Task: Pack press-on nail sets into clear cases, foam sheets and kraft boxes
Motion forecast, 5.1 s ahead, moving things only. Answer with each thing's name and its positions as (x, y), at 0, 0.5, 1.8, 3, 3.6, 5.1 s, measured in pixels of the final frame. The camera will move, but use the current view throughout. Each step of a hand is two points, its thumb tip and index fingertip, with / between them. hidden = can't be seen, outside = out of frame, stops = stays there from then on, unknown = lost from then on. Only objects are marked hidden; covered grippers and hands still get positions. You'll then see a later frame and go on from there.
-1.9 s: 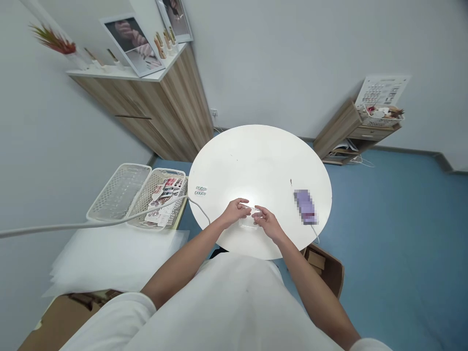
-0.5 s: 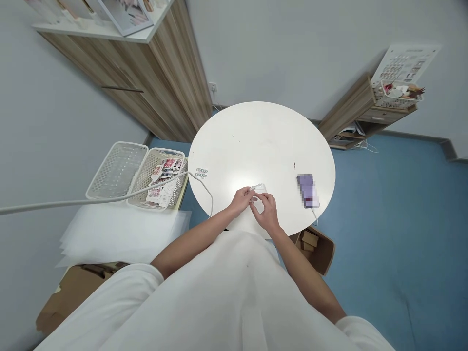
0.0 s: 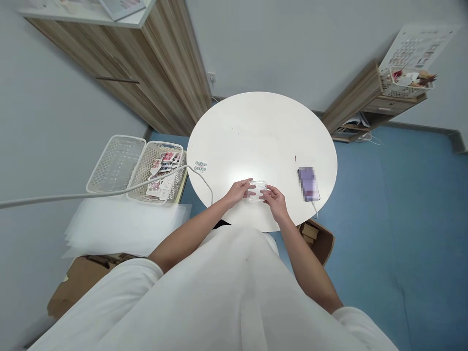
left hand: (251, 182)/(253, 179) (255, 201)/(254, 176) (255, 196)/(252, 182) (251, 203)/(249, 195) (250, 208)/(249, 198) (243, 203)/(241, 194)
right hand: (264, 192)/(265, 187) (267, 191)/(270, 184) (266, 198)/(267, 184) (261, 204)/(265, 192) (264, 207)/(266, 197) (268, 196)/(279, 189)

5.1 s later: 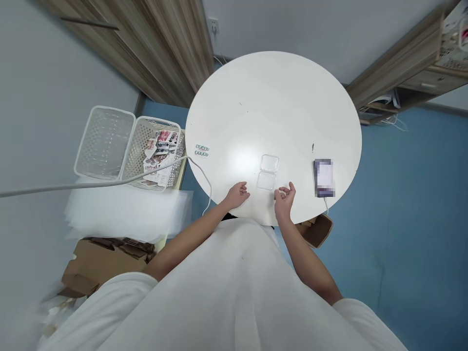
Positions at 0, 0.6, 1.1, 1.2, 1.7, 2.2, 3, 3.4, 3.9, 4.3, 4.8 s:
clear plastic hinged case: (268, 173) (268, 173) (268, 173) (268, 173) (268, 173) (268, 173) (268, 173) (268, 171) (267, 173) (261, 178) (247, 188)
card of green press-on nails: (202, 151) (202, 151) (204, 151) (205, 151) (206, 155) (243, 176) (266, 181) (266, 180) (264, 181) (259, 186) (245, 197)
left hand: (249, 194)/(247, 184) (201, 165)/(199, 151) (203, 159)/(202, 145) (203, 159)/(202, 145) (204, 162)/(203, 147) (237, 183)/(241, 166) (259, 189)/(263, 173) (259, 189)/(264, 173) (261, 186)/(256, 175) (254, 185)/(250, 179) (241, 189)/(241, 188)
right hand: (277, 190)/(290, 182) (217, 168)/(222, 156) (211, 160)/(215, 146) (210, 160)/(216, 147) (211, 163)/(214, 150) (248, 186)/(252, 169) (270, 190)/(271, 176) (270, 190)/(272, 175) (267, 191)/(273, 176) (264, 195)/(268, 179) (251, 206)/(259, 188)

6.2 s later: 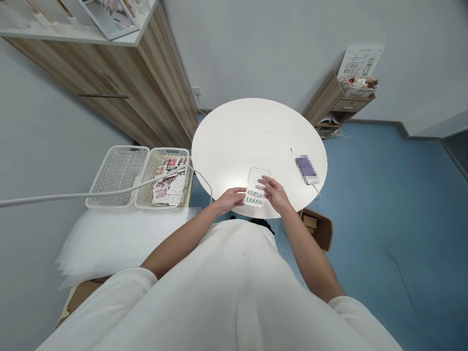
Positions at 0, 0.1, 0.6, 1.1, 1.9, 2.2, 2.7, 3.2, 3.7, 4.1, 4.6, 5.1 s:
clear plastic hinged case: (257, 188) (256, 190) (259, 193) (271, 189) (283, 183) (283, 183) (281, 184) (269, 180) (228, 173) (214, 175) (211, 172) (207, 167)
card of green press-on nails: (254, 197) (255, 197) (258, 194) (271, 190) (282, 184) (283, 184) (280, 185) (269, 181) (228, 174) (214, 176) (211, 172) (208, 167)
left hand: (247, 195)/(249, 192) (247, 195)/(248, 191) (251, 194)/(253, 190) (262, 189)/(263, 187) (277, 187)/(274, 186) (281, 189)/(277, 188) (279, 191)/(274, 191) (265, 193)/(257, 180) (224, 184)/(222, 174) (211, 185)/(210, 177) (208, 181)/(206, 177) (206, 177)/(203, 171)
right hand: (266, 184)/(263, 179) (266, 185)/(262, 180) (268, 193)/(265, 186) (282, 188)/(279, 178) (286, 186)/(282, 180) (287, 188)/(283, 180) (285, 187)/(281, 180) (273, 184)/(275, 176) (234, 178)/(236, 170) (219, 182)/(224, 171) (215, 179)/(220, 173) (212, 176)/(217, 167)

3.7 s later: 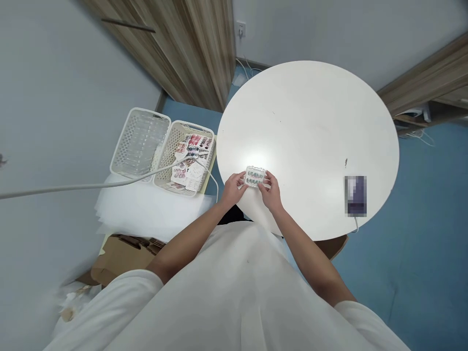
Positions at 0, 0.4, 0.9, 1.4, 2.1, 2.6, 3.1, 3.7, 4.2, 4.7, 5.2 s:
clear plastic hinged case: (254, 176) (238, 170) (235, 166) (233, 158) stops
card of green press-on nails: (254, 177) (238, 171) (235, 166) (233, 159) stops
white foam sheet: (150, 213) (150, 213) (150, 213) (150, 213) (150, 213) (150, 213) (150, 213) (150, 213) (150, 213) (150, 213) (142, 207)
left hand: (247, 185)/(247, 172) (232, 179)/(232, 168) (230, 175)/(229, 167) (228, 169)/(226, 159) (234, 174)/(223, 159) (231, 198)/(226, 189) (218, 237)/(214, 227) (181, 262)/(178, 251) (172, 245)/(169, 236) (164, 211)/(167, 207) (162, 209)/(167, 210)
right hand: (260, 184)/(266, 171) (241, 179)/(250, 165) (238, 176)/(245, 167) (235, 170)/(244, 159) (234, 176)/(246, 162) (260, 200)/(265, 185) (241, 231)/(240, 223) (195, 257)/(198, 245) (178, 234)/(180, 222) (172, 210)/(169, 196) (179, 223)/(166, 220)

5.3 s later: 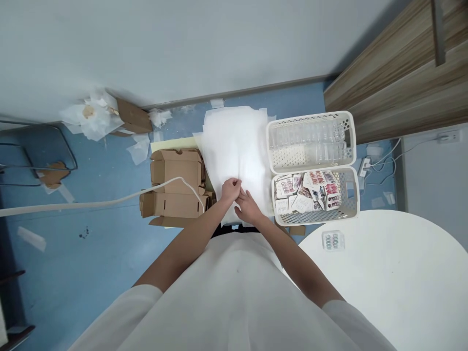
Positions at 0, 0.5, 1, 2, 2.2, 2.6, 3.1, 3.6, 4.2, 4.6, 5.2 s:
white foam sheet: (236, 162) (237, 163) (236, 166) (257, 199) (278, 210) (309, 284) (328, 298) (328, 299) (335, 295) stops
left hand: (240, 181)/(241, 185) (235, 181)/(238, 186) (236, 191)/(232, 176) (238, 214)/(236, 195) (250, 222)/(245, 200) (287, 274)/(296, 251) (300, 284)/(308, 282) (299, 285)/(308, 281) (301, 294)/(310, 288) (304, 294)/(313, 289) (316, 271)/(321, 261)
right hand: (238, 208)/(229, 195) (251, 190)/(253, 181) (248, 196)/(241, 187) (273, 237)/(271, 221) (297, 273)/(301, 256) (323, 327)/(349, 336) (325, 321)/(340, 325) (327, 325)/(348, 327) (309, 320)/(317, 306) (311, 321)/(318, 305) (318, 293)/(328, 284)

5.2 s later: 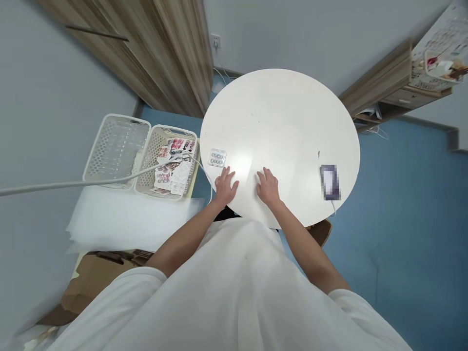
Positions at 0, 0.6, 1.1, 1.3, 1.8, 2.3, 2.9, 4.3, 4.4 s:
clear plastic hinged case: (217, 158) (224, 160) (269, 184) (271, 183) (272, 184) (272, 184) (272, 184) hidden hidden
card of green press-on nails: (217, 159) (223, 161) (269, 185) (272, 184) (273, 186) (273, 186) (273, 186) hidden hidden
white foam sheet: (271, 174) (271, 174) (271, 174) (271, 174) (271, 174) (271, 167) (271, 164) (269, 166) (269, 168)
left hand: (237, 181)/(236, 172) (218, 165)/(217, 161) (259, 194)/(262, 182) (262, 193)/(264, 180) (255, 196)/(255, 187) (255, 208)/(257, 197) (251, 196)/(251, 196) (264, 205)/(269, 196) (262, 210)/(266, 201)
right hand: (260, 185)/(257, 173) (224, 175)/(229, 162) (273, 198)/(273, 187) (275, 195)/(274, 185) (268, 210)/(266, 202) (273, 207)/(269, 207) (284, 203)/(280, 202) (269, 209)/(268, 198) (268, 212)/(266, 202)

